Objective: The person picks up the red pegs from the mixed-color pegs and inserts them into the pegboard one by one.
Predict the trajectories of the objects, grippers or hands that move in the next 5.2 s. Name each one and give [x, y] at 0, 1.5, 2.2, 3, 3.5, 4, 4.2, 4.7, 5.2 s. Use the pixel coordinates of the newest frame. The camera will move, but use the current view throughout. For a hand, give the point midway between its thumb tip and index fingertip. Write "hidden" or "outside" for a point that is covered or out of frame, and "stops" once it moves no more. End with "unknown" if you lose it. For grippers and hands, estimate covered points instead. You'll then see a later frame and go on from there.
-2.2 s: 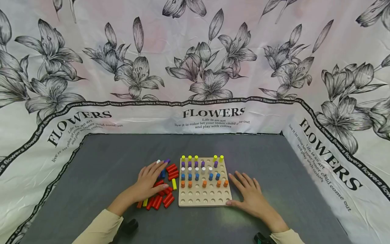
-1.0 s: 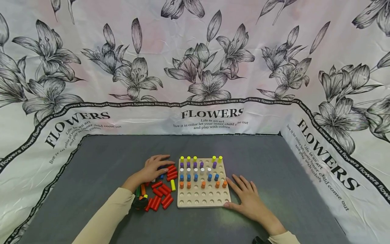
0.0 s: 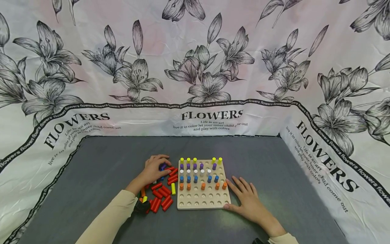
red peg: [169, 169] [169, 166] [174, 177] [179, 188] [180, 192] stops
left hand: [175, 168] [175, 166] [180, 177] [185, 189] [185, 192] stops

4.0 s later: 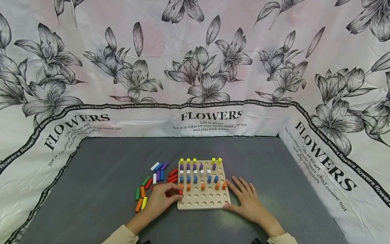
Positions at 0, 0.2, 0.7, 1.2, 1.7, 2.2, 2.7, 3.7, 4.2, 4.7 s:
left hand: [186, 193] [187, 193] [187, 193] [188, 193] [187, 194] [179, 177] [181, 169] stops

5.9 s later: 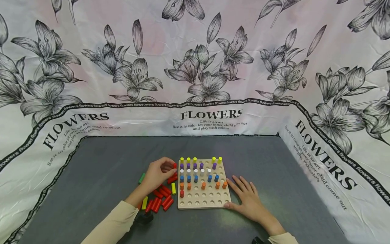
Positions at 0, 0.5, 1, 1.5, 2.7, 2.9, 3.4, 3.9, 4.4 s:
red peg: [174, 165] [182, 172] [188, 184] [190, 189] [189, 192] stops
left hand: [180, 167] [187, 172] [194, 185] [195, 189] [195, 191] stops

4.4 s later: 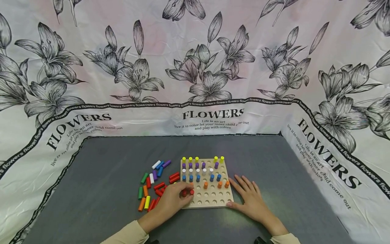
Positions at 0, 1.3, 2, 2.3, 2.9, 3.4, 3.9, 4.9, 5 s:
red peg: [160, 186] [161, 184] [161, 184] [162, 182] [163, 177] [169, 173] [175, 173] [190, 180] [192, 181]
left hand: [197, 192] [167, 182] [167, 183] [167, 183] [168, 178] [173, 174] [179, 174] [196, 182] [198, 183]

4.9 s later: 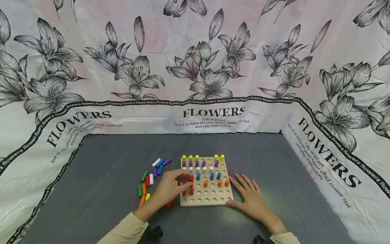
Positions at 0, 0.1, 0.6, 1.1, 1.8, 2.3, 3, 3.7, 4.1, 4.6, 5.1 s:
red peg: [191, 178] [193, 179] [198, 185] [199, 188] [199, 190] stops
left hand: [196, 180] [198, 181] [203, 186] [205, 189] [205, 190] [205, 190] [204, 188] [187, 172] [181, 168] stops

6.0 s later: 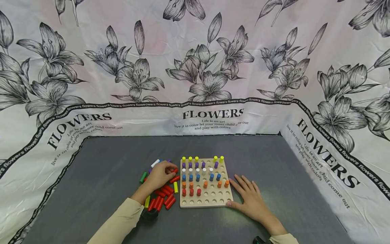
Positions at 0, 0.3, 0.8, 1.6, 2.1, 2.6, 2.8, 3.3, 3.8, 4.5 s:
red peg: [175, 171] [176, 168] [180, 167] [198, 177] [205, 187] [206, 190] stops
left hand: [180, 170] [181, 168] [185, 168] [203, 178] [210, 187] [211, 190] stops

